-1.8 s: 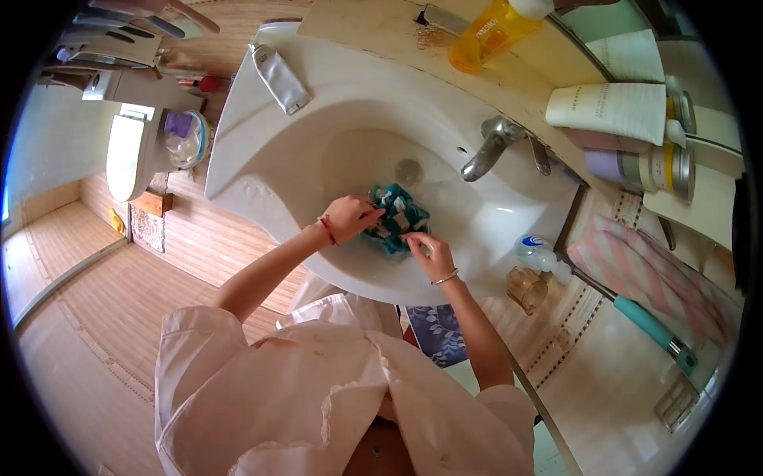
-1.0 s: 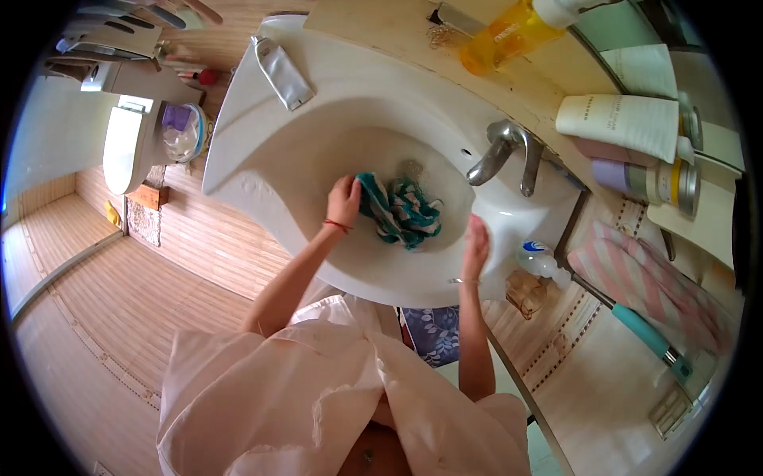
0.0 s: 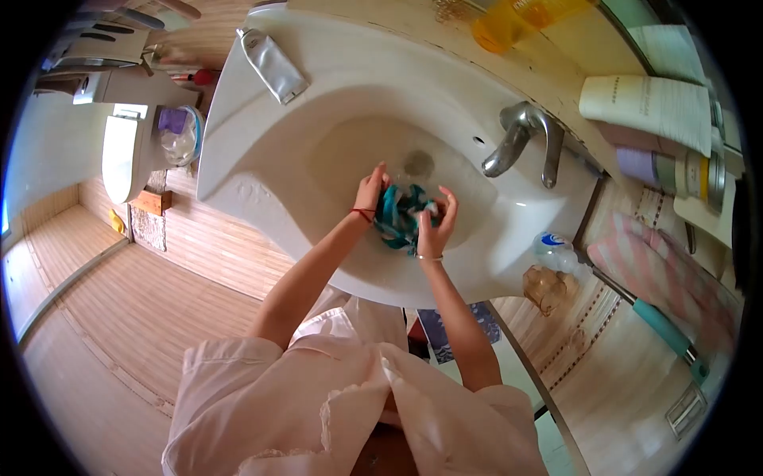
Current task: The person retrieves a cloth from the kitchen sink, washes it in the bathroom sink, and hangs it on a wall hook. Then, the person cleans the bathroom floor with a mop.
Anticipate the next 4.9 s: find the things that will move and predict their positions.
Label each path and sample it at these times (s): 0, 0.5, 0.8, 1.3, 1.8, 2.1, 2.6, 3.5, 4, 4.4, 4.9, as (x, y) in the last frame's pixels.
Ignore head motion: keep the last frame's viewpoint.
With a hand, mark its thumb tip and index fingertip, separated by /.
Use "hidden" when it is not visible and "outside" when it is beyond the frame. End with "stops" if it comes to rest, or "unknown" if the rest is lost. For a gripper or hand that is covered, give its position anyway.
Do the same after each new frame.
teal and white striped cloth: (404, 218) (404, 234) (402, 229) (421, 212) (422, 207) (419, 201) (420, 198) (545, 245) (483, 257) (487, 278) (560, 292)
left hand: (386, 169)/(393, 182) (405, 213)/(404, 209) (404, 199)/(398, 205) (376, 158)/(381, 178) (400, 185)/(402, 170) (416, 191)/(416, 176) (419, 179)/(415, 173) (445, 248)/(453, 173) (426, 174)/(431, 149) (485, 268)/(517, 245) (489, 231)/(548, 212)
right hand: (427, 205)/(442, 189) (408, 221)/(415, 209) (412, 205)/(415, 207) (464, 203)/(456, 210) (444, 214)/(464, 184) (422, 197)/(429, 177) (426, 183)/(429, 177) (673, 378)/(689, 351) (572, 357)/(578, 338) (453, 291)/(524, 228) (592, 327)/(614, 290)

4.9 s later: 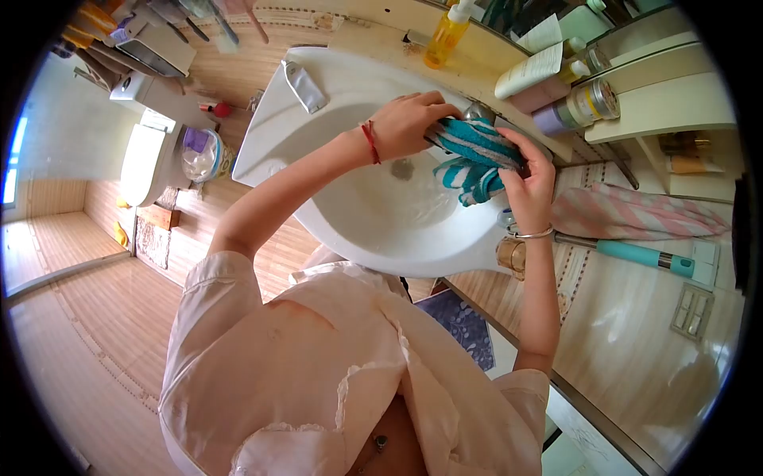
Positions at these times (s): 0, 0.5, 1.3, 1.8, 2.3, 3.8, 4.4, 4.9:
teal and white striped cloth: (477, 152) (448, 164) (392, 202) (395, 208) (396, 223) (404, 233) (402, 237) (398, 185)
left hand: (431, 133)/(456, 114) (424, 204)/(439, 152) (397, 180)/(399, 171) (402, 184)/(397, 188) (395, 197)/(392, 202) (400, 206)/(401, 213) (399, 202)/(394, 218) (398, 172)/(399, 157)
right hand: (506, 167)/(500, 133) (473, 178)/(476, 140) (398, 194)/(410, 178) (405, 193)/(409, 190) (412, 202)/(412, 206) (406, 223)/(410, 219) (405, 211)/(408, 220) (407, 181)/(409, 166)

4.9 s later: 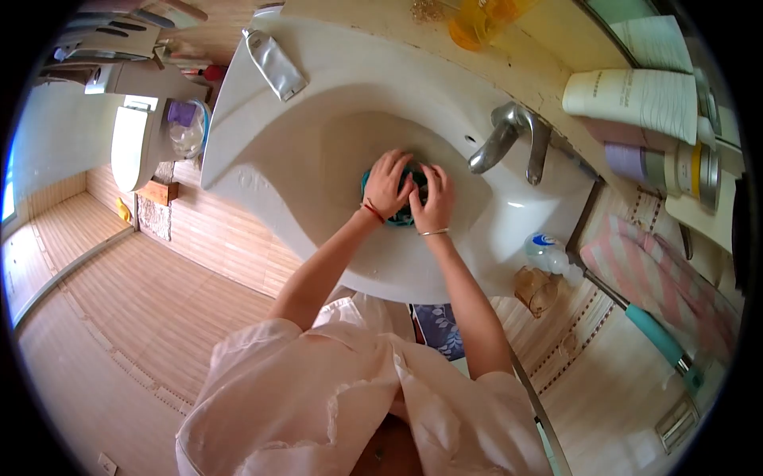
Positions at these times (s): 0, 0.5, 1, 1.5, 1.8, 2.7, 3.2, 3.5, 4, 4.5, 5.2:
teal and white striped cloth: (404, 195) (394, 192) (388, 226) (374, 242) (377, 249) (385, 251) stops
left hand: (406, 177)/(408, 157) (408, 173)/(405, 166) (396, 209)/(390, 195) (373, 203)/(349, 185) (370, 229)/(364, 224) (389, 208)/(382, 225) (389, 216)/(381, 230) stops
right hand: (416, 189)/(421, 169) (411, 183)/(416, 164) (407, 197)/(408, 199) (385, 229)/(388, 229) (385, 239)/(396, 219) (395, 216)/(399, 226) (411, 181)/(418, 162) (412, 174)/(418, 158) (416, 167)/(428, 161) (415, 185)/(411, 167) (418, 177)/(415, 166)

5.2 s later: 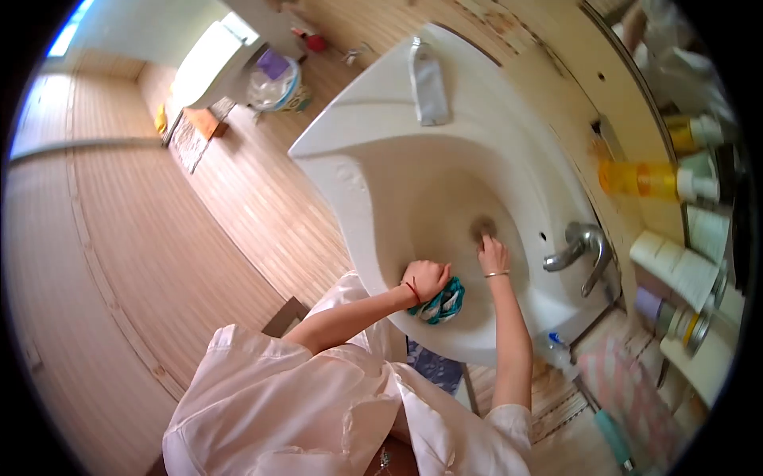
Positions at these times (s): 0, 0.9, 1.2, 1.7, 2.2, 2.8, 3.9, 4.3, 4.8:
teal and white striped cloth: (438, 300) (432, 295) (429, 298) (429, 296) (505, 332) (548, 365) (525, 406) (566, 389) (603, 368)
left hand: (450, 268)/(437, 279) (447, 267)/(439, 269) (447, 266)/(436, 275) (449, 266)/(437, 273) (465, 323)/(503, 289) (447, 271)/(477, 224) (568, 462)/(637, 392) (467, 364)/(562, 305) (546, 305)/(577, 270)
right hand: (481, 244)/(482, 234) (451, 271)/(449, 275) (451, 272)/(449, 279) (455, 274)/(450, 276) (550, 345)/(531, 322) (610, 415)/(618, 394) (516, 425)/(590, 380) (601, 454)/(653, 440) (612, 441)/(649, 413)

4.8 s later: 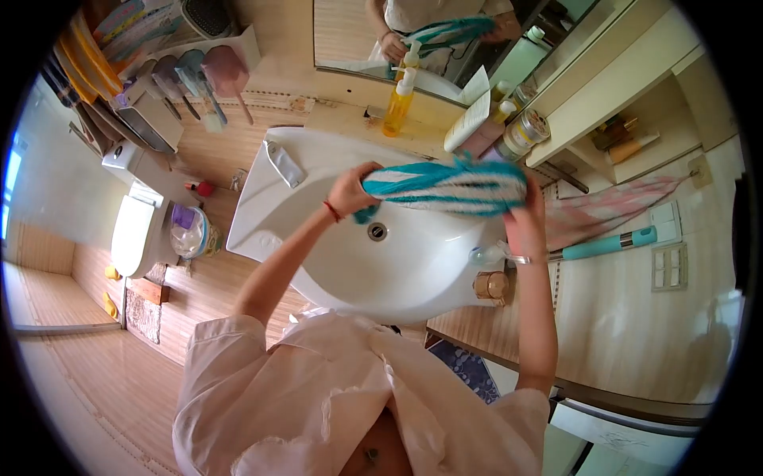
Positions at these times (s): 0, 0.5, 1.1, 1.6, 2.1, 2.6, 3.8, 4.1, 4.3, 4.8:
teal and white striped cloth: (444, 188) (424, 203) (423, 194) (430, 235) (389, 212) (398, 210) (407, 218) (389, 227) (384, 226) (383, 240)
left hand: (388, 199)/(387, 172) (414, 200)/(447, 177) (408, 230)/(408, 187) (413, 187)/(437, 188) (373, 206)/(381, 197) (380, 207)/(399, 192) (390, 204)/(404, 183) (381, 191)/(398, 187) (372, 206)/(384, 200) (364, 235)/(374, 224)
right hand: (500, 201)/(510, 170) (419, 228)/(433, 185) (451, 207)/(440, 174) (454, 218)/(382, 218) (385, 227)/(392, 206) (399, 227)/(404, 203) (428, 218)/(404, 207) (407, 247)/(372, 231) (383, 248)/(387, 221) (387, 254)/(393, 230)

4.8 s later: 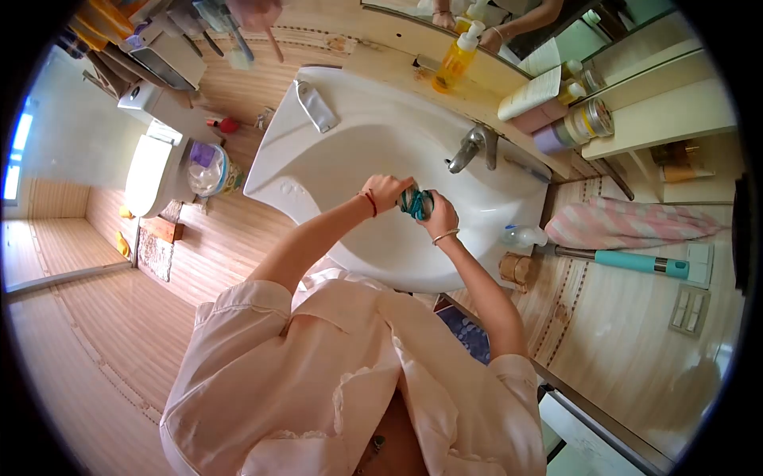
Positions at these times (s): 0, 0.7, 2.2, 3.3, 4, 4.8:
teal and white striped cloth: (416, 202) (437, 192) (442, 200) (437, 204) (399, 177) (366, 164)
left hand: (396, 195)/(408, 184) (419, 183)/(430, 173) (421, 196)/(434, 181) (425, 216)/(426, 195) (385, 154)/(404, 143) (342, 147)/(355, 131)
right hand: (418, 218)/(428, 194) (446, 205)/(455, 181) (454, 220)/(458, 187) (461, 204)/(454, 190) (499, 192)/(510, 164) (509, 157)/(499, 152)

